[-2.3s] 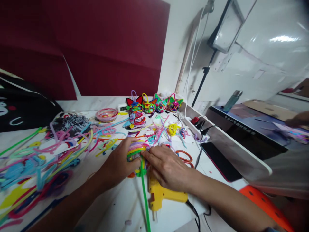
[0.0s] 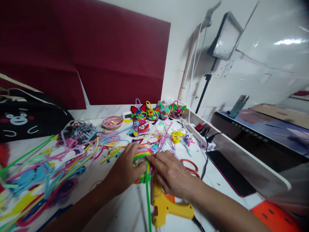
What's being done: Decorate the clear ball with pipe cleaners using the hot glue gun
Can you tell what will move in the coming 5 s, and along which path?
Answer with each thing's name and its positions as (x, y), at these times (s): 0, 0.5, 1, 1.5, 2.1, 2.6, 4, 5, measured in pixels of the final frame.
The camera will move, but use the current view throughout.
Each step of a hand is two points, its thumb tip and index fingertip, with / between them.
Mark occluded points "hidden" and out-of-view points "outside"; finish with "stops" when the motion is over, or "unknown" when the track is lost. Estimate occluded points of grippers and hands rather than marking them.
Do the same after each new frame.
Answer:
left hand: (141, 162)/(144, 150) (141, 162)/(144, 152) (142, 163)/(144, 151) (141, 163)/(144, 153) (142, 161)/(144, 153) (143, 161)/(145, 151) (143, 160)/(147, 155) (143, 160)/(147, 156)

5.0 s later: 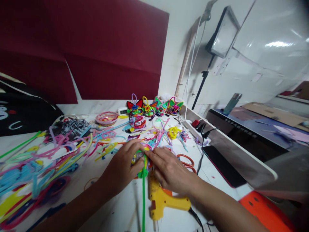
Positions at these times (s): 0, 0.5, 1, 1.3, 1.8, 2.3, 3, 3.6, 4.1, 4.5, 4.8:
long green pipe cleaner: (144, 195) (144, 194) (144, 195) (144, 195) (144, 194) (144, 196) (144, 198) (145, 200) (147, 203) stops
left hand: (140, 156)/(144, 152) (140, 156)/(145, 153) (140, 156)/(144, 153) (140, 156)/(144, 153) (140, 155)/(143, 152) (140, 154)/(143, 152) (140, 154)/(143, 151) (141, 153)/(143, 151) (139, 150)/(142, 142) (130, 152)/(134, 145) (128, 154)/(133, 145)
right hand: (154, 168)/(144, 154) (155, 168)/(143, 155) (155, 168)/(143, 154) (155, 168)/(143, 154) (156, 161)/(147, 152) (156, 161)/(145, 158) (153, 163)/(145, 158) (152, 164)/(145, 157) (153, 161)/(145, 155) stops

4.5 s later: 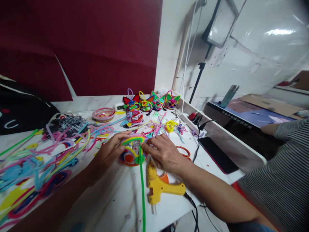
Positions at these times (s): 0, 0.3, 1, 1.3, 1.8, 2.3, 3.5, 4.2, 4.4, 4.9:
long green pipe cleaner: (143, 190) (143, 190) (144, 190) (143, 190) (141, 188) (140, 186) (142, 187) (136, 187) (138, 187) (139, 187)
left hand: (126, 145)/(130, 138) (124, 147)/(129, 139) (131, 156)/(141, 149) (131, 156)/(141, 150) (131, 154)/(140, 149) (129, 154)/(140, 149) (128, 152)/(140, 146) stops
right hand: (150, 152)/(142, 146) (150, 151)/(142, 145) (150, 151)/(141, 144) (150, 151)/(141, 144) (150, 150)/(140, 144) (152, 150)/(141, 143) (149, 156)/(140, 151) (146, 160)/(138, 154) stops

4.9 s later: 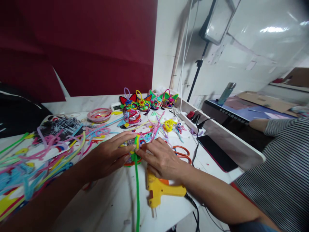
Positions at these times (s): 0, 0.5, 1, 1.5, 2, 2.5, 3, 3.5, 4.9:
right hand: (145, 160)/(136, 153) (144, 159)/(136, 153) (143, 159)/(136, 153) (143, 159)/(136, 152) (143, 159)/(136, 153) (143, 159)/(136, 153) (144, 161)/(137, 154) (148, 157)/(147, 162) (140, 163)/(136, 161)

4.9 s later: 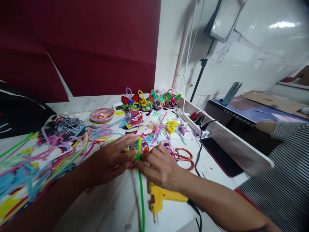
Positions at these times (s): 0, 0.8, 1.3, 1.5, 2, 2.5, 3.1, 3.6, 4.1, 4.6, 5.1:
long green pipe cleaner: (142, 194) (137, 194) (137, 194) (137, 195) (130, 197) (134, 197) (124, 192) (120, 163) (108, 146) (99, 149) (90, 144)
left hand: (127, 160)/(140, 153) (126, 160)/(139, 154) (125, 160)/(139, 154) (126, 160)/(139, 154) (126, 160)/(138, 154) (126, 160)/(140, 153) (127, 159)/(139, 153) (129, 159)/(139, 152) (131, 158)/(138, 148) (133, 154)/(137, 151) (132, 151)/(137, 150)
right hand: (142, 167)/(138, 165) (140, 165)/(137, 159) (139, 165)/(138, 159) (140, 165)/(137, 159) (140, 162)/(138, 159) (140, 165)/(139, 162) (139, 162)/(139, 161) (139, 156)/(140, 157) (139, 153)/(142, 157) (139, 154)/(142, 158) (140, 155)/(141, 153)

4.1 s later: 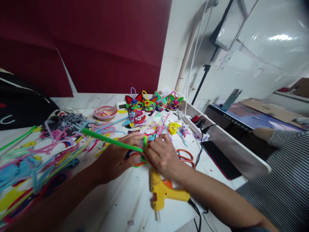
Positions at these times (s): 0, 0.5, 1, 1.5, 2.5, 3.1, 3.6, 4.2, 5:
long green pipe cleaner: (115, 142) (107, 145) (99, 139) (94, 143) (94, 153) (97, 151) (102, 143) (115, 127) (114, 127)
left hand: (137, 155)/(144, 146) (139, 152)/(142, 149) (138, 149)/(142, 148) (137, 149)/(143, 145) (138, 151)/(144, 146) (138, 151)/(143, 147) (138, 151)/(144, 146) (133, 147)/(132, 150) (137, 147)/(134, 149)
right hand: (144, 151)/(147, 155) (144, 152)/(147, 156) (146, 152)/(146, 151) (147, 152)/(146, 151) (146, 151)/(146, 151) (145, 150)/(145, 152) (144, 152)/(148, 147) (143, 154)/(146, 148) (143, 156)/(146, 148)

